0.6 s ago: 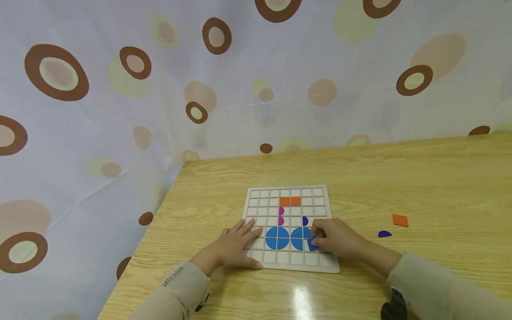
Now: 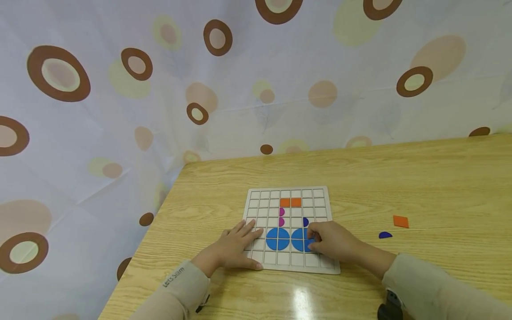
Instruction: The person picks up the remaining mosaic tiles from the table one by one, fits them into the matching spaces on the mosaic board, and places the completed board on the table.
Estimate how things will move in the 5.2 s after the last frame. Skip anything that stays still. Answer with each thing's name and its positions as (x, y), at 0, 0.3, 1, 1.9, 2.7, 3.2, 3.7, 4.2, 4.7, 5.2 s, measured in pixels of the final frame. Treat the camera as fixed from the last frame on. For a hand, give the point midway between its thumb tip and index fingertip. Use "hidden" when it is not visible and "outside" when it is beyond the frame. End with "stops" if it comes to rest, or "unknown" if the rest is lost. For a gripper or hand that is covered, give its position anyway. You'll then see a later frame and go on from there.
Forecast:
right hand: (312, 241) (313, 242) (314, 242) (324, 242) (362, 236) (383, 234) (381, 231) (383, 233) (384, 234) (387, 238)

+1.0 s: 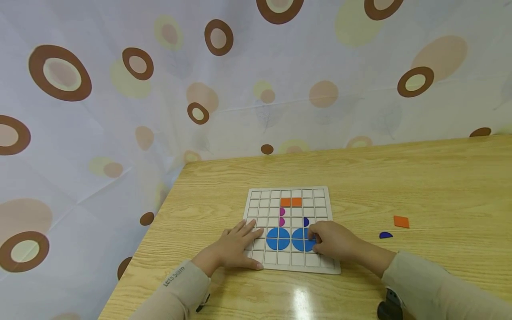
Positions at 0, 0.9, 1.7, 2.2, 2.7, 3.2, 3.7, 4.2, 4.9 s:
dark blue semicircle tile: (386, 235) (386, 235) (386, 235) (386, 235) (385, 235) (383, 234) (384, 236) (387, 239) (375, 235)
right hand: (315, 242) (324, 242) (362, 236) (384, 234) (381, 231) (383, 234) (384, 234) (388, 238) (376, 231)

